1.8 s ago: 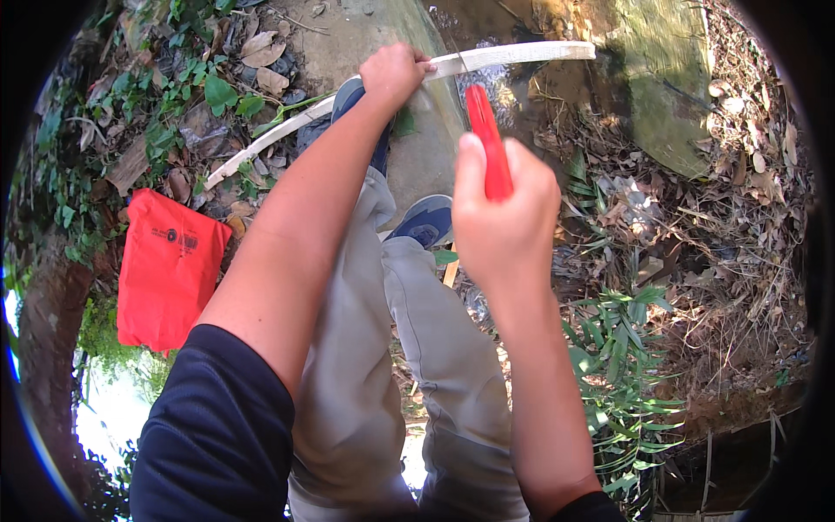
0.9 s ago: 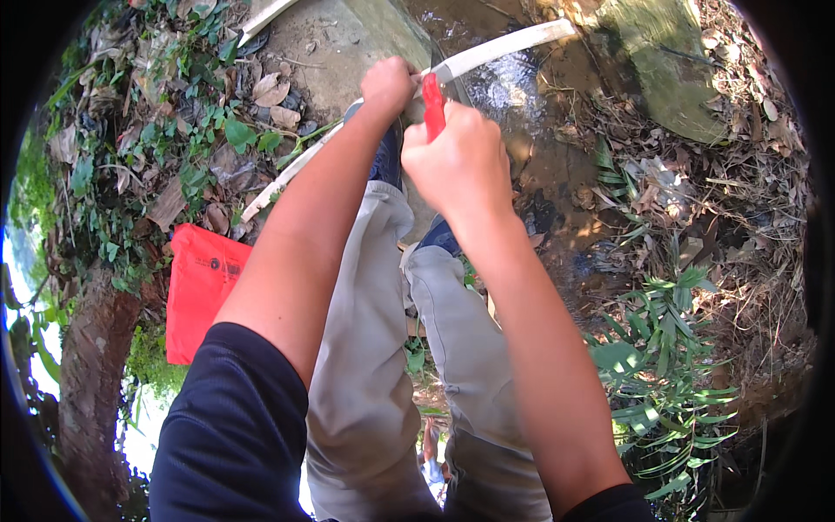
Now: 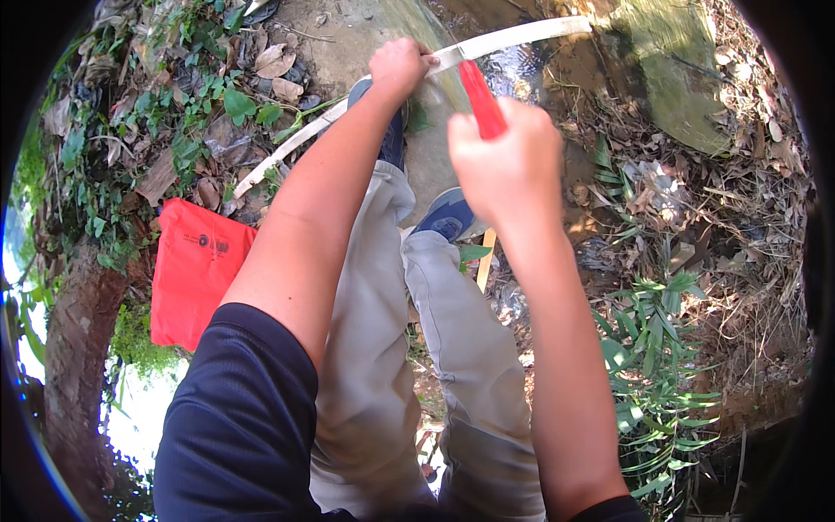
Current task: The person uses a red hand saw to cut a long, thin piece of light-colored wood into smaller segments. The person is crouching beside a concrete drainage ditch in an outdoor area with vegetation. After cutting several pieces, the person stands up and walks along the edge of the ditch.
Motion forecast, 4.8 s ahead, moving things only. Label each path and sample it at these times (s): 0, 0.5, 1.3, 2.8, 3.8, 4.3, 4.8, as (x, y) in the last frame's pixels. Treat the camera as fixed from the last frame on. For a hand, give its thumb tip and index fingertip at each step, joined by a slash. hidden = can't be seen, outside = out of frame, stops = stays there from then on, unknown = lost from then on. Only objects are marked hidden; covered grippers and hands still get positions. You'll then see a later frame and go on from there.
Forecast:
red-handled hand saw: (475, 89) (486, 115) (500, 123) (474, 82) (471, 77) (503, 151) (463, 87)
right hand: (465, 130)/(478, 144) (488, 175)/(495, 179) (503, 185)/(509, 189) (482, 149)/(491, 152) (480, 139)/(487, 140) (496, 192)/(503, 196) (471, 148)/(485, 152)

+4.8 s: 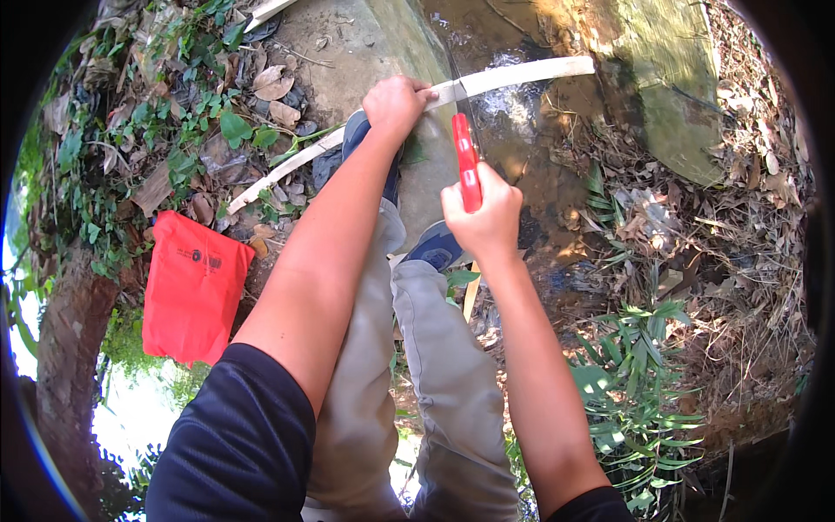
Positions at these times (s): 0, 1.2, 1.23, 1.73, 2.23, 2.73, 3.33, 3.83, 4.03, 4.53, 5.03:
red-handled hand saw: (461, 128) (490, 178) (493, 177) (497, 244) (539, 306) (573, 158) (536, 46) (529, 65) (526, 76) (534, 89) (531, 82)
short wood piece with dark bark: hidden hidden hidden (529, 63) (529, 63) (529, 63) (529, 63) (509, 55) (501, 66) stops
left hand: (434, 95)/(423, 88) (431, 94)/(421, 87) (431, 94)/(420, 87) (391, 63)/(380, 67) (332, 184)/(321, 155) (378, 145)/(377, 130) outside outside outside (456, 27)/(464, 23) (445, 20)/(452, 15)
right hand: (465, 191)/(478, 196) (487, 240)/(497, 246) (490, 240)/(501, 247) (496, 296)/(505, 301) (519, 346)/(524, 353) (570, 196)/(574, 198) (547, 55)/(552, 54) (565, 71)/(564, 75) (564, 80)/(563, 85) (575, 96)/(575, 105) (569, 91)/(570, 100)

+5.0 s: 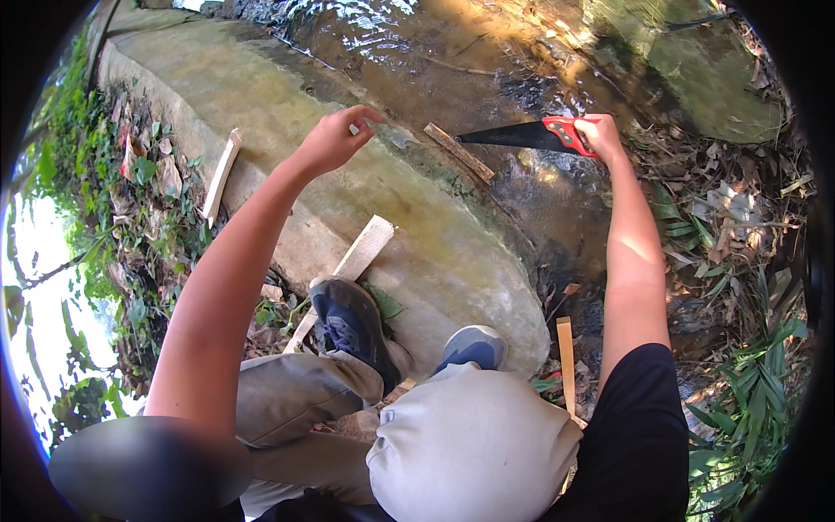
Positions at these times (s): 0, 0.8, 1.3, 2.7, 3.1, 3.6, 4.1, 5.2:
red-handled hand saw: (532, 136) (552, 159) (543, 152) (524, 148) (530, 145) (511, 144) (512, 146) (519, 173)
short wood piece with dark bark: (459, 153) (464, 168) (454, 155) (435, 157) (438, 154) (421, 143) (405, 144) (408, 160)
left hand: (368, 133)/(376, 120) (379, 138)/(385, 126) (387, 133)/(392, 122) (389, 145)/(392, 133) (391, 151)/(395, 139) (388, 146)/(391, 134) (364, 139)/(369, 127) (385, 165)/(387, 152)
right hand: (579, 121)/(585, 132) (599, 140)/(605, 150) (589, 143)/(593, 151) (576, 131)/(589, 138) (579, 132)/(586, 141) (552, 140)/(558, 145) (560, 144)/(566, 147) (575, 180)/(577, 181)

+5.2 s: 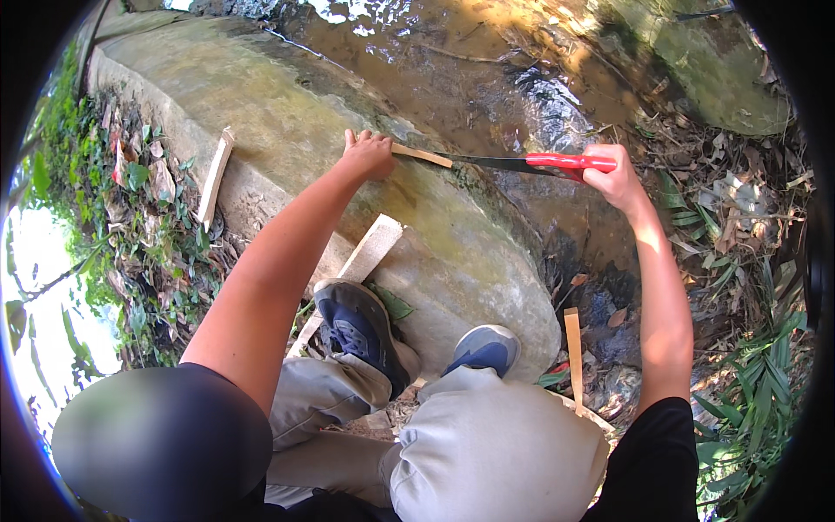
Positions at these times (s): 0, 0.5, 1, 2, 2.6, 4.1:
red-handled hand saw: (527, 164) (524, 153) (541, 96) (523, 84) (524, 94) (524, 106)
short wood piece with dark bark: (410, 153) (404, 157) (360, 113) (220, 196) (226, 186) (213, 181)
short pale wood piece: (215, 177) (215, 177) (215, 177) (215, 177) (213, 171) (198, 173)
left hand: (384, 158)/(386, 144) (370, 154)/(378, 152) (314, 119)/(321, 117) (206, 240)/(200, 224) (221, 210)/(206, 177) (207, 207)/(192, 179)
right hand: (587, 171)/(587, 172) (597, 155)/(603, 159) (603, 130)/(601, 134) (585, 128)/(579, 130) (581, 143)/(575, 141) (560, 153)/(553, 160)

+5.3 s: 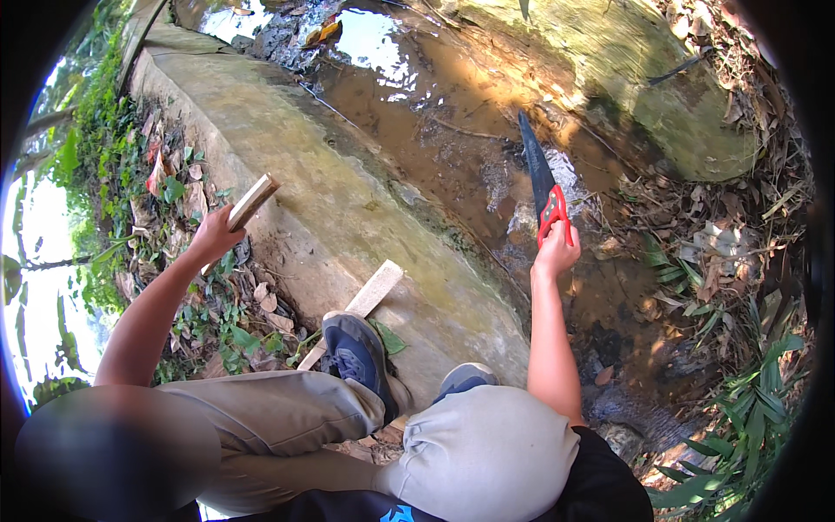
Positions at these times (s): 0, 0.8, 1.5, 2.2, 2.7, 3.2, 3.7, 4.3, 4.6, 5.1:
red-handled hand saw: (541, 180) (545, 183) (541, 183) (543, 191) (521, 186) (522, 182) (504, 176) (391, 151) (271, 221) (249, 269)
short wood piece with dark bark: (245, 213) (250, 213) (248, 240) stops
short pale wood piece: (245, 202) (247, 205) (244, 230) (249, 224) stops
left hand: (242, 231)/(234, 217) (242, 234)/(235, 214) (246, 259)/(244, 232) (251, 258)/(244, 227) (251, 255)/(243, 226) (251, 255)/(242, 227) (250, 249)/(244, 219) (219, 208)/(215, 213) (221, 241)/(223, 261) (313, 418)/(310, 409)
right hand: (560, 222)/(554, 230) (563, 225)/(558, 232) (558, 226)/(554, 234) (554, 234)/(549, 238) (539, 231)/(534, 237) (540, 227)/(535, 232) (534, 222)/(529, 226) (480, 197)/(478, 202) (389, 251)/(388, 258) (298, 302)/(317, 295)

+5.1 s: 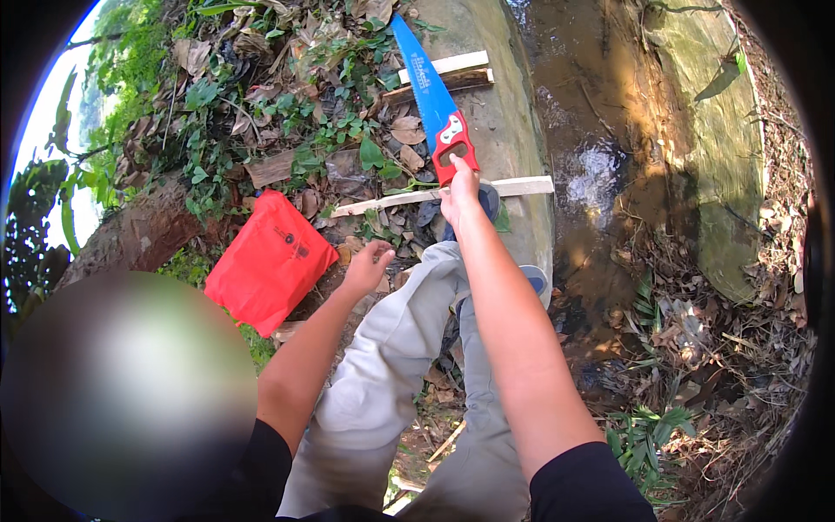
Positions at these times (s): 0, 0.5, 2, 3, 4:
left hand: (394, 249)/(388, 239) (490, 280)/(485, 240) unknown
right hand: (460, 153)/(464, 153) (515, 244)/(478, 248) unknown

